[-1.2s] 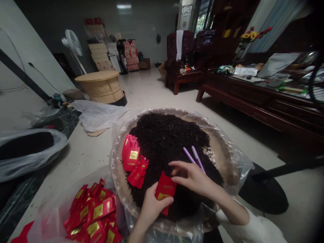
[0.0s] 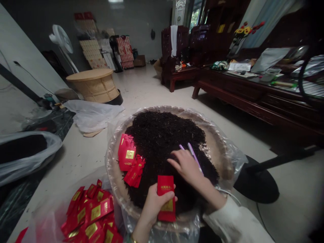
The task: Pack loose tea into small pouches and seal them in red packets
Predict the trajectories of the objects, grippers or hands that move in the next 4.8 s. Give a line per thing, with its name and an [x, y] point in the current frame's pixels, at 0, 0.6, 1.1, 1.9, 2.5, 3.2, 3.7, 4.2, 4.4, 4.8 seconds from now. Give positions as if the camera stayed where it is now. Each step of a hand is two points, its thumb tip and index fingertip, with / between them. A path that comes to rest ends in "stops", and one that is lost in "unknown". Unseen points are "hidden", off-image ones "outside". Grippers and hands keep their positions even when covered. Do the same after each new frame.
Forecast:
purple heat sealer: [194, 158] [175, 174] [168, 179] [169, 180] [168, 181] [179, 170] stops
red packet with gold label: [166, 198] [162, 196] [164, 202] [164, 203] [163, 205] [163, 199] [160, 210] [95, 224] [95, 224] hidden
left hand: [175, 191]/[172, 185] [171, 189]/[169, 183] [171, 190]/[168, 184] [159, 177]/[163, 176] [159, 178]/[162, 176] [161, 180]/[163, 179] [156, 180]/[164, 183] [140, 178]/[137, 172] [136, 178]/[136, 173] [135, 181]/[134, 174]
right hand: [169, 161]/[172, 159] [177, 180]/[171, 169] [168, 184]/[166, 184] [167, 185]/[167, 186] [167, 186]/[164, 185] [164, 178]/[163, 178] [162, 187]/[159, 196] [139, 199]/[134, 177] [159, 182]/[154, 181] [162, 183]/[157, 184]

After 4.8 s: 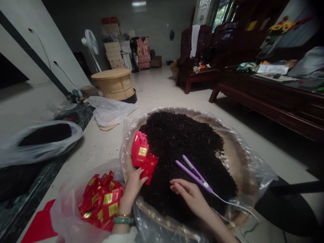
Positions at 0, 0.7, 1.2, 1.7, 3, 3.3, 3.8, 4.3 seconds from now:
red packet with gold label: [149, 167] [149, 165] [164, 170] [162, 187] [172, 198] [172, 192] [172, 191] [157, 183]
left hand: [145, 176]/[145, 170] [141, 172]/[144, 170] [165, 184]/[162, 186] [165, 192]/[164, 189] [156, 186]/[166, 186] [163, 190]/[160, 175] [163, 196]/[173, 182] [159, 185]/[157, 172]
right hand: [175, 183]/[169, 183] [175, 183]/[170, 181] [171, 191]/[170, 176] [175, 190]/[170, 180] [176, 200]/[163, 192] [178, 190]/[164, 187] [189, 189]/[167, 194] [185, 169]/[183, 158]

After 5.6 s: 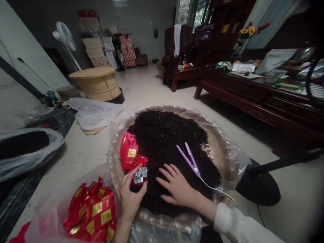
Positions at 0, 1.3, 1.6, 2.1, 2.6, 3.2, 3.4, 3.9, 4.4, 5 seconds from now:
red packet with gold label: [139, 179] [144, 178] [145, 178] [149, 177] [156, 176] [156, 177] [155, 177] [154, 178] [148, 179] [146, 180]
left hand: [143, 180]/[138, 168] [147, 179]/[143, 166] [148, 178]/[143, 165] [152, 178]/[147, 165] [157, 178]/[154, 165] [157, 178]/[153, 164] [157, 178]/[152, 164] [157, 177]/[152, 166] [150, 176]/[142, 165] [148, 178]/[140, 166]
right hand: [162, 198]/[156, 179] [157, 138]/[164, 126] [156, 151]/[156, 143] [160, 154]/[161, 155] [180, 145]/[172, 149] [173, 153]/[153, 160] [176, 156]/[158, 160] [161, 172]/[156, 173] [142, 148]/[141, 132] [149, 158]/[147, 156]

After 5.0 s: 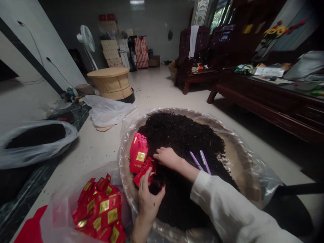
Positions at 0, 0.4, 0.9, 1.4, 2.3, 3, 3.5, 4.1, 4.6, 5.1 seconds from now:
red packet with gold label: [156, 185] [162, 182] [164, 183] [166, 186] [175, 206] [176, 210] [176, 203] [177, 209] [181, 215] [177, 206]
left hand: [158, 183]/[150, 169] [165, 183]/[156, 167] [168, 183]/[158, 167] [168, 184]/[158, 168] [182, 204]/[178, 194] [185, 209]/[181, 198] [182, 208]/[180, 197] [184, 211]/[181, 196] [188, 214]/[184, 204] [187, 198]/[183, 195]
right hand: [159, 161]/[157, 159] [171, 178]/[165, 173] [172, 181]/[162, 174] [169, 188]/[165, 179] [169, 189]/[171, 187] [172, 177]/[184, 188] [176, 202]/[176, 199] [179, 202]/[179, 203] [171, 189]/[179, 195] [199, 165]/[200, 155]

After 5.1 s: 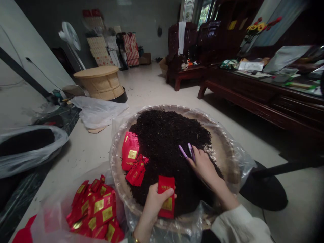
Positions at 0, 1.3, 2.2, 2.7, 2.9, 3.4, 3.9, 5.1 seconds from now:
purple heat sealer: [189, 154] [170, 180] [170, 181] [170, 181] [170, 179] [169, 182] [182, 161] [197, 165]
red packet with gold label: [166, 197] [167, 203] [165, 206] [164, 206] [164, 202] [165, 201] [164, 195] [169, 177]
left hand: [174, 188]/[172, 186] [163, 177]/[165, 176] [163, 178]/[164, 177] [162, 178]/[164, 177] [169, 185]/[166, 178] [174, 191]/[170, 184] [171, 186]/[168, 181] [148, 176]/[152, 172]
right hand: [187, 158]/[188, 149] [170, 184]/[170, 185] [169, 185]/[171, 187] [169, 185]/[171, 187] [169, 183]/[170, 185] [169, 188]/[167, 180] [182, 165]/[180, 158] [182, 169]/[178, 173]

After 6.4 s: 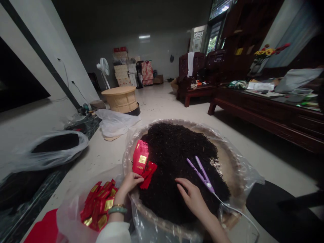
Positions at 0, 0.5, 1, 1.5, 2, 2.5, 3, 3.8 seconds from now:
red packet with gold label: [147, 173] [157, 166] [171, 190] [171, 193] [171, 192] [173, 200] [170, 187] [154, 186]
left hand: [145, 179]/[143, 181] [155, 173]/[154, 176] [166, 187]/[170, 185] [169, 191]/[172, 189] [169, 189]/[172, 192] [168, 190]/[174, 192] [166, 199]/[171, 183] [152, 192]/[156, 178]
right hand: [178, 184]/[173, 181] [172, 181]/[172, 172] [181, 181]/[176, 168] [177, 182]/[177, 187] [176, 196]/[168, 200] [169, 204]/[164, 205] [167, 190]/[161, 188] [165, 173]/[153, 177]

